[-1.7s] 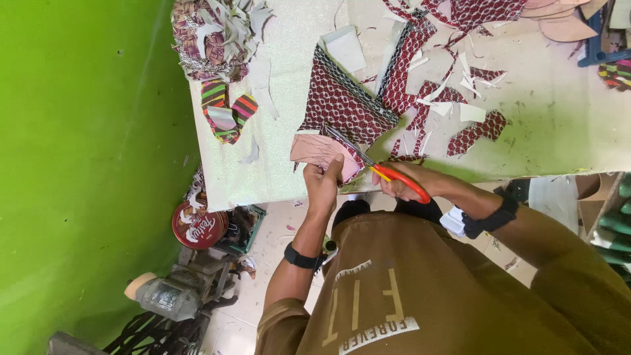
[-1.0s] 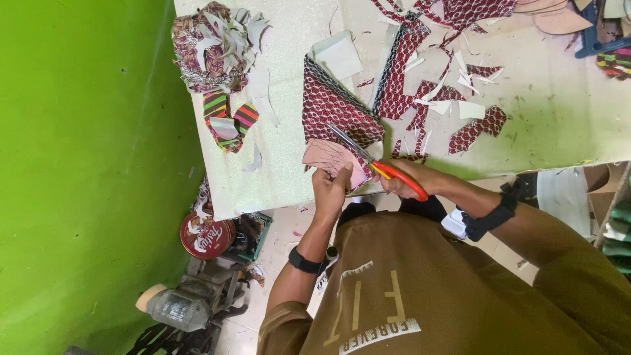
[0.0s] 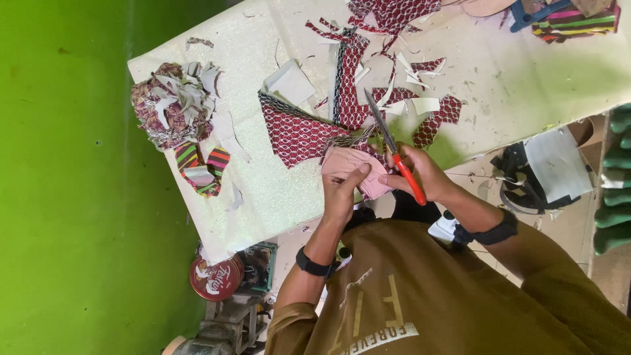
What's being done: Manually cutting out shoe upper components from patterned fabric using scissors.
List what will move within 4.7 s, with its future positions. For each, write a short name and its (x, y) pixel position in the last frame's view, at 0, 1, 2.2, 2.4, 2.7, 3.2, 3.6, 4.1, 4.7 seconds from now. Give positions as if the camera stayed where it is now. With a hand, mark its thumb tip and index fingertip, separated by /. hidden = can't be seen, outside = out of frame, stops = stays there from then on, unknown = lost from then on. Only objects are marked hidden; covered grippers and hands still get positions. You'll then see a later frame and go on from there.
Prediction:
scissors with red and yellow handles: (395, 156) (396, 157) (417, 183) (415, 188) (401, 183) (392, 182) (397, 177) (430, 150) (451, 133)
pink template with patterned fabric piece: (355, 169) (356, 166) (350, 161) (348, 160) (350, 165) (344, 164) (351, 160) (387, 136) (414, 121)
left hand: (365, 168)/(364, 160) (357, 155)/(359, 147) (344, 149)/(340, 147) (341, 149)/(335, 145) (347, 153)/(343, 152) (342, 153)/(338, 148) (346, 147)/(340, 143) (383, 122)/(380, 121) (409, 109)/(406, 107)
right hand: (382, 183)/(393, 168) (381, 182)/(393, 172) (417, 209)/(410, 191) (420, 214)/(409, 194) (403, 212)/(400, 194) (390, 206)/(396, 194) (397, 198)/(403, 187) (432, 175)/(430, 159) (466, 163)/(455, 145)

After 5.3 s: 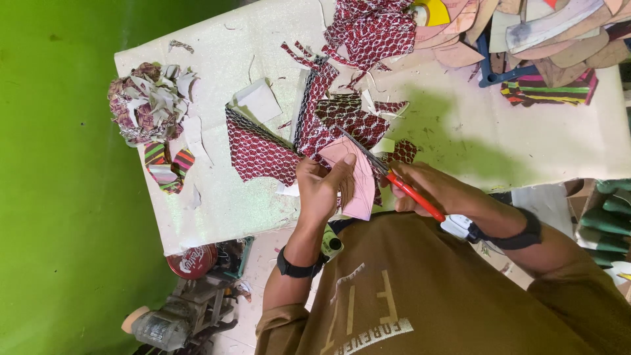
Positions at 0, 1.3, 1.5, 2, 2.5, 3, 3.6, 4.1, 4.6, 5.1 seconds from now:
scissors with red and yellow handles: (388, 175) (391, 175) (392, 176) (391, 179) (399, 186) (394, 187) (402, 195) (404, 199) (394, 194) (392, 190)
pink template with patterned fabric piece: (350, 175) (352, 176) (352, 177) (350, 182) (352, 188) (351, 189) (351, 192) (351, 199) stops
left hand: (351, 157)/(346, 169) (352, 160)/(344, 147) (353, 160)/(346, 149) (349, 166)/(344, 165) (354, 170)/(348, 162) (353, 170)/(346, 168) (353, 175)/(347, 163) (355, 183)/(345, 158) (358, 184)/(336, 145) (361, 180)/(333, 138)
right hand: (399, 210)/(399, 188) (396, 199)/(394, 192) (395, 209)/(398, 192) (398, 207)/(393, 195) (402, 224)/(396, 200) (402, 220)/(405, 209) (427, 238)/(393, 212) (442, 234)/(391, 215) (425, 239)/(407, 217) (428, 228)/(383, 207)

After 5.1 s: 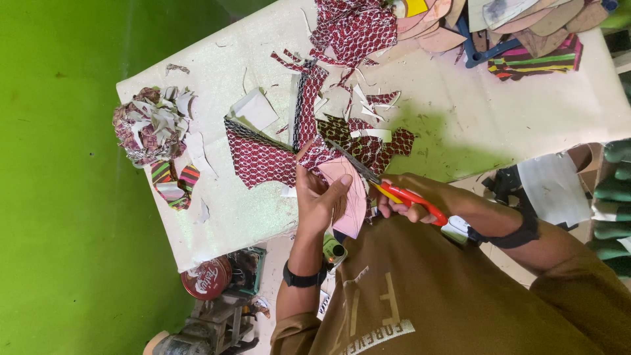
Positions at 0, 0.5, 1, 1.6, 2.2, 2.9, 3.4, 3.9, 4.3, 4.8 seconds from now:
scissors with red and yellow handles: (382, 184) (381, 183) (385, 181) (400, 176) (403, 176) (401, 179) (398, 179) (397, 177) (396, 177) (390, 176)
pink template with patterned fabric piece: (346, 193) (347, 193) (346, 194) (337, 198) (333, 200) stops
left hand: (350, 178)/(319, 140) (348, 177)/(337, 164) (348, 175)/(339, 158) (349, 179)/(337, 152) (347, 182)/(326, 147) (350, 184)/(331, 152) (349, 187)/(326, 149) (349, 187)/(324, 145) (348, 188)/(315, 143) (349, 190)/(314, 147)
right hand: (417, 215)/(377, 203) (409, 221)/(386, 202) (417, 216)/(389, 201) (407, 188)/(401, 193) (444, 211)/(410, 192) (447, 202)/(405, 197) (447, 200)/(400, 199) (448, 199)/(401, 197) (446, 200)/(402, 196) (434, 204)/(398, 195)

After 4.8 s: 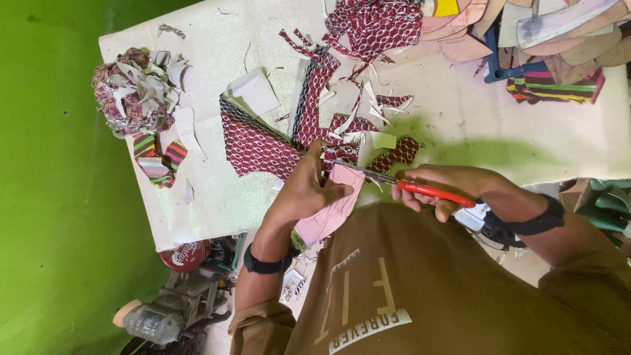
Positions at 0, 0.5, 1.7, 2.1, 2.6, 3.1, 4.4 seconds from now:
scissors with red and yellow handles: (397, 182) (396, 185) (423, 154) (351, 170) (324, 185) (340, 158) (305, 164)
pink template with patterned fabric piece: (333, 203) (334, 206) (328, 215) (312, 237) (288, 241) (276, 203) (242, 191)
left hand: (352, 192)/(319, 139) (353, 195)/(333, 145) (349, 206)/(337, 163) (331, 231)/(329, 195) (307, 240)/(308, 206) (236, 211)/(242, 187) (265, 193)/(265, 185)
right hand: (443, 221)/(401, 202) (435, 227)/(404, 203) (414, 203)/(412, 173) (346, 217)/(351, 189) (314, 223)/(323, 201) (315, 193)/(329, 177) (279, 190)/(299, 178)

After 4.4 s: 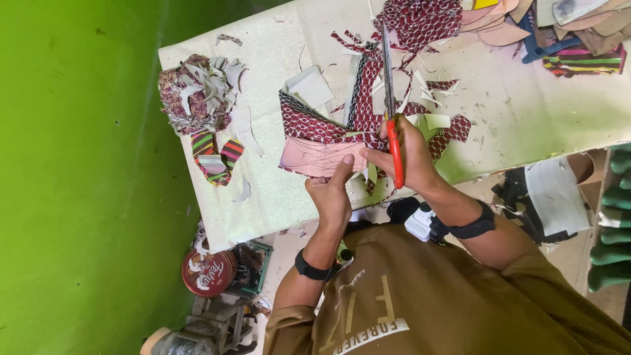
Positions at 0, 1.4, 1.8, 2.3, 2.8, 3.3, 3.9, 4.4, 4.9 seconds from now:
scissors with red and yellow handles: (391, 123) (384, 185) (381, 182) (374, 174) (374, 171) (375, 171) (376, 169) (384, 160) (386, 146)
pink template with patterned fabric piece: (323, 158) (284, 128) (293, 132) (306, 143) (308, 143) (311, 143) (314, 145) (321, 137) (322, 127)
left hand: (347, 159)/(344, 153) (310, 129)/(303, 120) (319, 134)/(310, 122) (330, 141)/(321, 132) (332, 140)/(327, 135) (336, 138)/(329, 132) (339, 143)/(334, 136) (348, 137)/(344, 135) (348, 129)/(347, 137)
right hand: (363, 153)/(384, 139) (409, 215)/(371, 206) (410, 208)/(365, 203) (376, 180)/(359, 191) (383, 204)/(366, 186) (382, 199)/(361, 191) (390, 208)/(368, 191) (383, 195)/(376, 180) (406, 185)/(376, 163)

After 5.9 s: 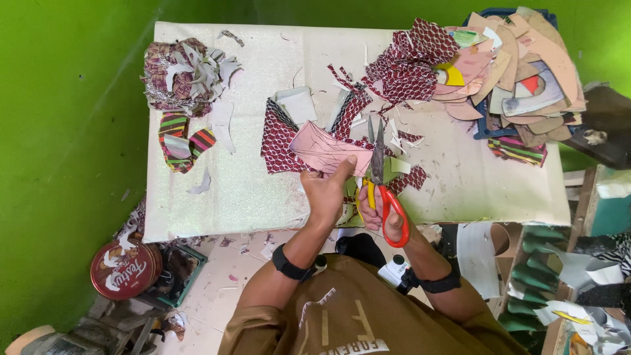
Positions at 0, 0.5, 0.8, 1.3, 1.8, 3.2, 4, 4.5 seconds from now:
scissors with red and yellow handles: (378, 184) (402, 209) (410, 215) (414, 213) (404, 207) (393, 207) (396, 207) (398, 205)
pink template with patterned fabric piece: (330, 152) (336, 150) (348, 157) (359, 156) (345, 155) (341, 159) (351, 165) (353, 165)
left hand: (352, 159)/(347, 162) (357, 166)/(354, 166) (365, 178)/(358, 187) (376, 176)/(375, 176) (362, 172)/(355, 185) (357, 179)/(349, 192) (366, 186)/(355, 198) (369, 186)/(362, 194)
right hand: (399, 218)/(362, 197) (438, 246)/(385, 225) (453, 250)/(393, 231) (456, 248)/(397, 231) (439, 242)/(397, 228) (418, 239)/(386, 228) (426, 245)/(384, 228) (437, 238)/(385, 228)

